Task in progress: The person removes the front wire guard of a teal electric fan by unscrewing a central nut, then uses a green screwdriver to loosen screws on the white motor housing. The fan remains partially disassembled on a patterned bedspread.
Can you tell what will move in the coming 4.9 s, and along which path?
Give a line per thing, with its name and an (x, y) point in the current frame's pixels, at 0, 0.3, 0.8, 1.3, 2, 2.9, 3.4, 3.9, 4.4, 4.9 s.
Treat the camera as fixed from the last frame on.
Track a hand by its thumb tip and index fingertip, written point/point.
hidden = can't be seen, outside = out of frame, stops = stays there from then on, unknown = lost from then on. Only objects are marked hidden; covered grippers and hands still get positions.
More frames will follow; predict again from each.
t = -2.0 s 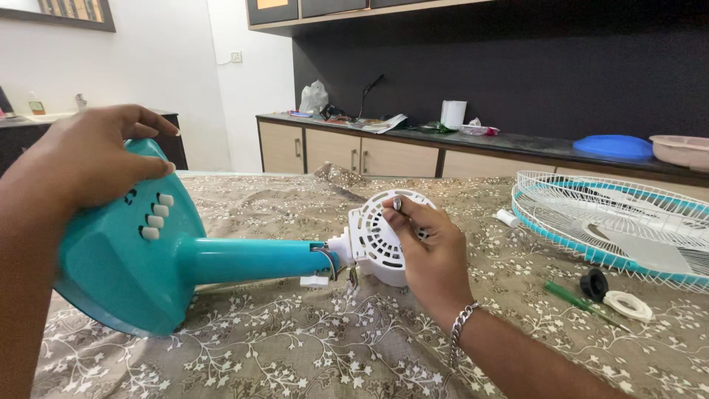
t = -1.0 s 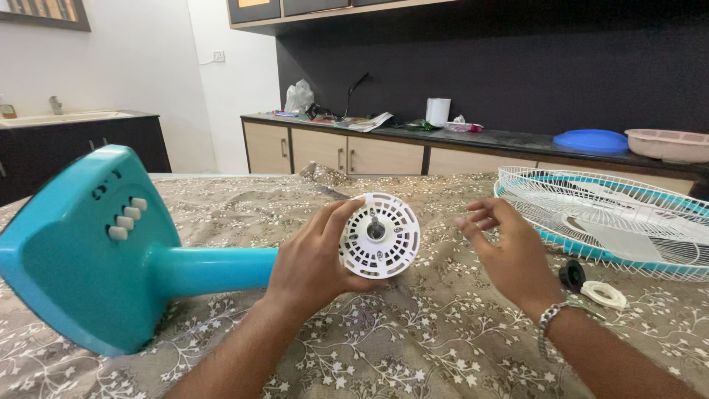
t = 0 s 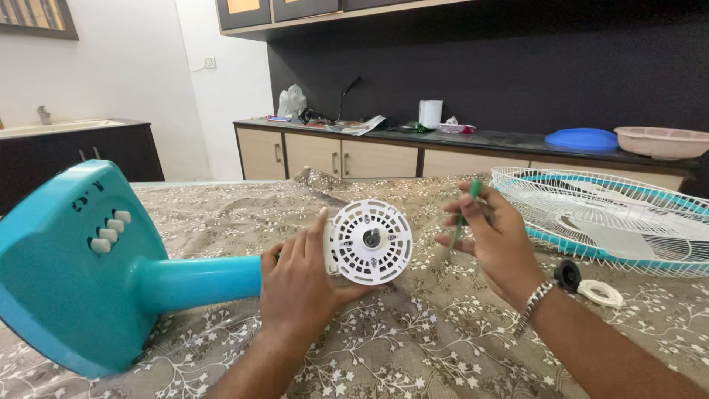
green screwdriver: (465, 211) (408, 179) (384, 213) (377, 233) (338, 237) (342, 225) (331, 230) (337, 230) (339, 231) (343, 226)
left hand: (380, 298)/(318, 208) (377, 294)/(321, 214) (378, 296)/(323, 220) (376, 299)/(322, 220) (369, 290)/(326, 210) stops
right hand: (468, 200)/(458, 193) (428, 157)/(424, 149) (404, 188)/(409, 180) (393, 192)/(405, 181) (363, 199)/(374, 160) (370, 194)/(367, 164) (364, 200)/(362, 173) (375, 197)/(372, 175) (385, 196)/(376, 178) (377, 201)/(372, 178)

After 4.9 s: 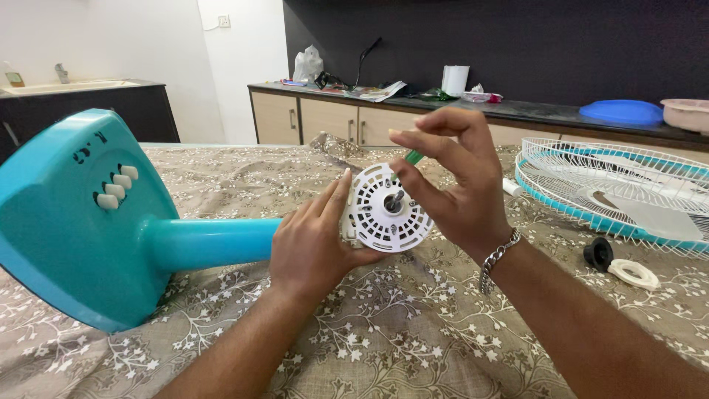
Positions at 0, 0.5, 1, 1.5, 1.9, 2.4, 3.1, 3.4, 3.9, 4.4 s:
green screwdriver: (408, 162) (408, 156) (414, 165) (412, 169) (415, 159) (405, 159) (401, 153) (456, 106) (418, 175) (411, 175)
left hand: (387, 262)/(345, 170) (388, 263)/(346, 173) (386, 265)/(346, 173) (389, 264)/(347, 174) (386, 264)/(347, 174) (385, 266)/(348, 175) (385, 267)/(347, 176) (384, 267)/(347, 177) (387, 267)/(352, 178) (389, 271)/(357, 181)
right hand: (404, 163)/(400, 137) (402, 156)/(406, 125) (406, 161)/(407, 123) (413, 159)/(412, 116) (396, 164)/(410, 131) (405, 161)/(403, 130) (404, 161)/(411, 117) (434, 118)/(426, 96) (386, 200)/(399, 194) (388, 199)/(396, 195)

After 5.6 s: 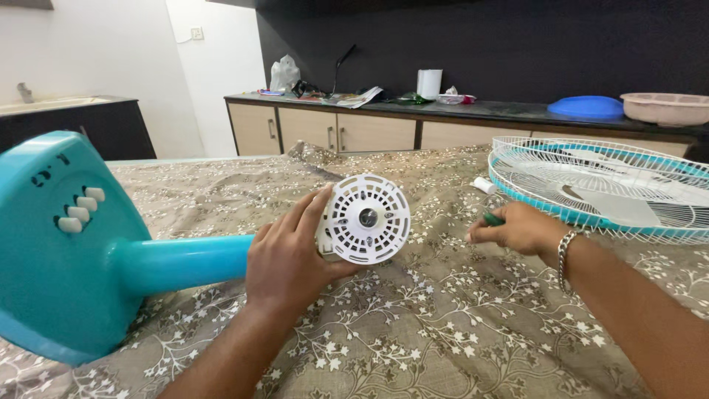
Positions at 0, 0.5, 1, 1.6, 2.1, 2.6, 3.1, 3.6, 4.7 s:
green screwdriver: (492, 221) (497, 216) (444, 181) (431, 186) (421, 186) (406, 192) (407, 189) (403, 190) (407, 185)
right hand: (469, 240)/(474, 239) (480, 223)/(473, 235) (453, 164)/(439, 170) (418, 185)/(427, 175) (399, 196)/(415, 164) (398, 197)/(392, 162) (400, 201)/(398, 165) (395, 201)/(389, 161) (397, 197)/(397, 146)

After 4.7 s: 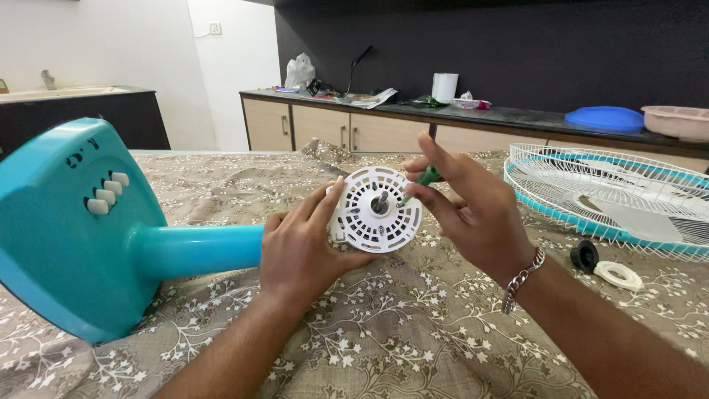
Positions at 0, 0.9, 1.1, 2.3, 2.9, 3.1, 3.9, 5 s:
green screwdriver: (422, 182) (432, 181) (428, 184) (416, 180) (420, 178) (425, 179) (430, 185) (414, 197)
right hand: (412, 194)/(415, 142) (422, 192)/(429, 146) (427, 187)/(426, 146) (412, 187)/(408, 147) (426, 181)/(421, 140) (419, 177)/(418, 139) (425, 185)/(423, 143) (417, 200)/(400, 180)

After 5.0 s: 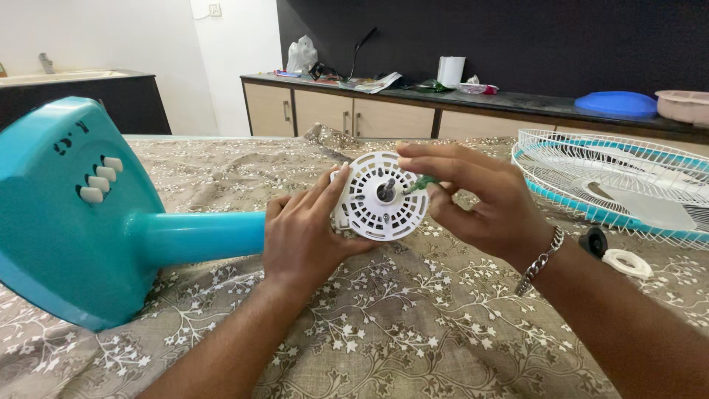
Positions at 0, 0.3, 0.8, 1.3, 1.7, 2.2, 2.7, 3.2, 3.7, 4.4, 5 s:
green screwdriver: (421, 183) (431, 172) (429, 170) (429, 169) (426, 175) (430, 174) (429, 169) (430, 175) (431, 175) (466, 153) (440, 186)
right hand: (424, 186)/(406, 165) (417, 189)/(416, 141) (421, 181)/(422, 132) (421, 182)/(421, 134) (418, 182)/(416, 150) (416, 180)/(412, 136) (423, 180)/(422, 136) (424, 186)/(421, 147) (426, 182)/(423, 145) (427, 161)/(432, 155) (407, 198)/(408, 189)

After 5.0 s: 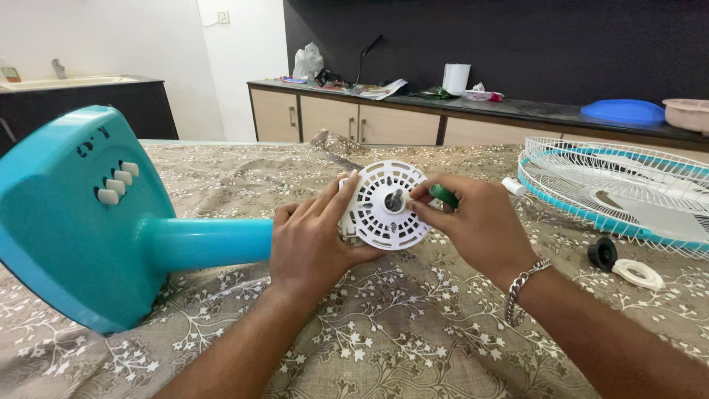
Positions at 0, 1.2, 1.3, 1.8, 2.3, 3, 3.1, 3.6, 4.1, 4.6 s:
green screwdriver: (444, 196) (452, 200) (454, 200) (465, 204) (482, 138) (464, 188) (463, 187) (450, 188) (440, 190) (441, 186)
right hand: (412, 207)/(413, 199) (418, 209)/(431, 204) (419, 209)/(433, 204) (429, 198)/(438, 198) (470, 143)/(466, 145) (450, 193)/(457, 183) (448, 193)/(455, 184) (434, 200)/(445, 181) (426, 202)/(431, 177) (431, 195)/(440, 150)

